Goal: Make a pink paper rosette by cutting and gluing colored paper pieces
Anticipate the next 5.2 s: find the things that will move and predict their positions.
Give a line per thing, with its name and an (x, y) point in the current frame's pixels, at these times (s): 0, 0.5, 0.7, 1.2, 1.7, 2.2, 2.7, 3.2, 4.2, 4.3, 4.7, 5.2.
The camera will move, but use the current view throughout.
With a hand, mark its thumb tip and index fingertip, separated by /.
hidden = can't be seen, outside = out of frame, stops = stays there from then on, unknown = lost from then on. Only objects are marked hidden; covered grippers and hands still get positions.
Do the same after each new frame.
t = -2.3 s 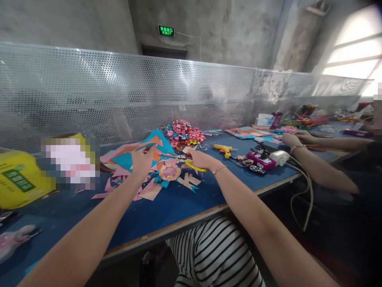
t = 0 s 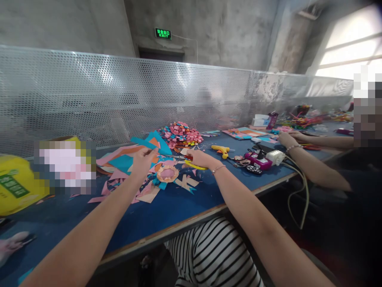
yellow and red handled scissors: (183, 160) (183, 159) (188, 160) (214, 160) stops
blue paper strip: (144, 143) (145, 144) (140, 144) (147, 145) (150, 151) (158, 149) (166, 155) (168, 152) (167, 151) (169, 150) (176, 149) (176, 148)
beige paper strip: (184, 179) (184, 179) (184, 179) (184, 179) (184, 179) (184, 179) (183, 175) (178, 162) (175, 159) (175, 159) (178, 163) (178, 162)
left hand: (158, 149)/(154, 157) (158, 149)/(155, 157) (153, 147)/(151, 155) (162, 152)/(160, 157) (168, 154)/(166, 158) (169, 156)/(165, 161) (172, 161)/(168, 161) (176, 159)/(171, 162) (179, 162)/(173, 161) (179, 161)/(174, 161) (179, 163)/(174, 158) (179, 165)/(175, 161)
right hand: (182, 167)/(185, 159) (183, 167)/(186, 158) (187, 167)/(189, 155) (194, 153)/(190, 152) (178, 161)/(179, 162) (187, 177)/(185, 170) (184, 174)/(184, 172) (177, 159)/(175, 156) (175, 158)/(175, 152) (175, 158)/(176, 150) (175, 158)/(178, 157) (176, 156)/(180, 155)

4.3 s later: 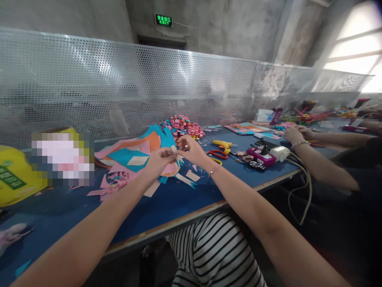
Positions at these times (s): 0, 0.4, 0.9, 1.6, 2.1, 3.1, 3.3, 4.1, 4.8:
yellow and red handled scissors: (215, 155) (215, 155) (215, 155) (215, 155) (215, 155) (207, 158) (206, 158) (188, 152) (183, 158)
blue paper strip: (169, 143) (177, 142) (176, 141) (180, 140) (196, 176) stops
beige paper strip: (176, 153) (179, 157) (178, 156) (180, 151) (185, 147) (163, 145) (161, 145) (160, 145) (157, 144)
left hand: (179, 155)/(174, 155) (179, 157)/(175, 152) (180, 159)/(176, 155) (179, 158)/(175, 154) (186, 163)/(186, 164) (169, 147)/(166, 151) (168, 148)/(164, 151) (166, 146)/(163, 151) (162, 146)/(160, 147)
right hand: (175, 152)/(177, 144) (176, 152)/(179, 151) (176, 150)/(180, 149) (179, 147)/(181, 143) (188, 142)/(190, 140) unknown

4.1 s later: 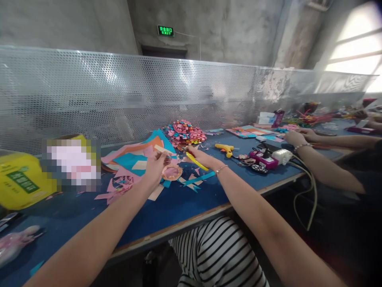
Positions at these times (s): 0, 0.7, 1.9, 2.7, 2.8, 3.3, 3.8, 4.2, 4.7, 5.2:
yellow and red handled scissors: (190, 156) (186, 162) (186, 161) (185, 162) (185, 161) (184, 161) (184, 160) (187, 156) (192, 147) (187, 150)
beige paper strip: (163, 150) (161, 149) (159, 148) (161, 148) (160, 148) (159, 148) (157, 148) (163, 151) (178, 158) (172, 155)
left hand: (169, 151)/(166, 155) (166, 150)/(163, 152) (164, 151)/(163, 153) (165, 153)/(166, 154) (165, 153)/(165, 154) (165, 151)/(163, 153) (165, 149)/(162, 155) (169, 153)/(166, 156) (181, 161)/(178, 159) (176, 158)/(170, 151)
right hand: (183, 157)/(184, 152) (180, 166)/(179, 163) (179, 165)/(179, 162) (178, 165)/(177, 164) (178, 165)/(178, 163) (177, 164)/(177, 163) (178, 161)/(179, 160) (179, 159)/(181, 156) (181, 151)/(184, 145) (178, 160)/(183, 150)

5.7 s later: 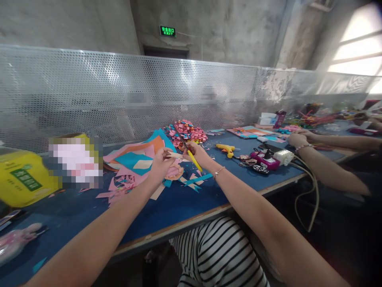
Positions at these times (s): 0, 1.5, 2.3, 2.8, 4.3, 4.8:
yellow and red handled scissors: (189, 152) (188, 150) (184, 154) (178, 159) stops
beige paper strip: (175, 155) (179, 157) (166, 149) stops
left hand: (175, 158)/(172, 152) (181, 160)/(176, 163) (169, 147)/(166, 153) stops
right hand: (181, 157)/(184, 149) (177, 158)/(182, 151) (176, 158)/(180, 156) (170, 161)/(174, 163) (170, 160)/(174, 164) unknown

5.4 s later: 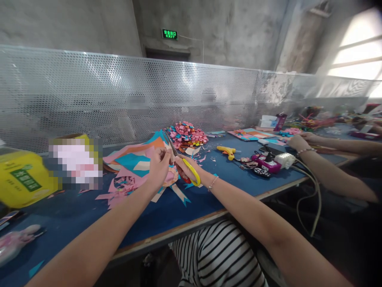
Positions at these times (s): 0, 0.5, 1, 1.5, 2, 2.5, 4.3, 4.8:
yellow and red handled scissors: (181, 159) (185, 155) (193, 149) (190, 150) (190, 149) (180, 159) stops
beige paper strip: (168, 151) (170, 152) (176, 157) (179, 157) (178, 156) (167, 150) stops
left hand: (171, 150)/(170, 156) (172, 150)/(170, 154) (178, 155)/(174, 158) (181, 160)/(178, 160) (182, 157)/(178, 158) (166, 146)/(167, 155) (169, 148)/(169, 155) (171, 150)/(171, 157)
right hand: (173, 157)/(175, 164) (176, 153)/(179, 158) (178, 153)/(185, 150) (179, 155)/(184, 151) (177, 155)/(184, 150) (173, 161)/(177, 164) (172, 161)/(172, 165) (173, 160)/(173, 164)

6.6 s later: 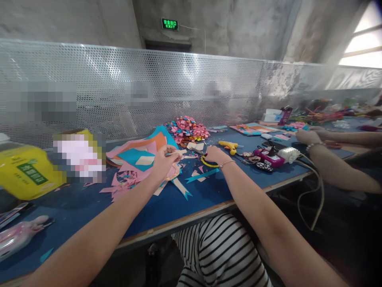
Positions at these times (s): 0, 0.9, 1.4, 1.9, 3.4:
yellow and red handled scissors: (204, 159) (192, 145) (186, 155) stops
beige paper strip: (178, 152) (168, 145) (163, 141) stops
left hand: (180, 152)/(176, 151) (170, 144)/(168, 148) (170, 144)/(167, 146) (171, 144)/(167, 144) (168, 144)/(167, 148)
right hand: (205, 159)/(207, 152) (188, 151)/(190, 151) (179, 158)/(184, 159) stops

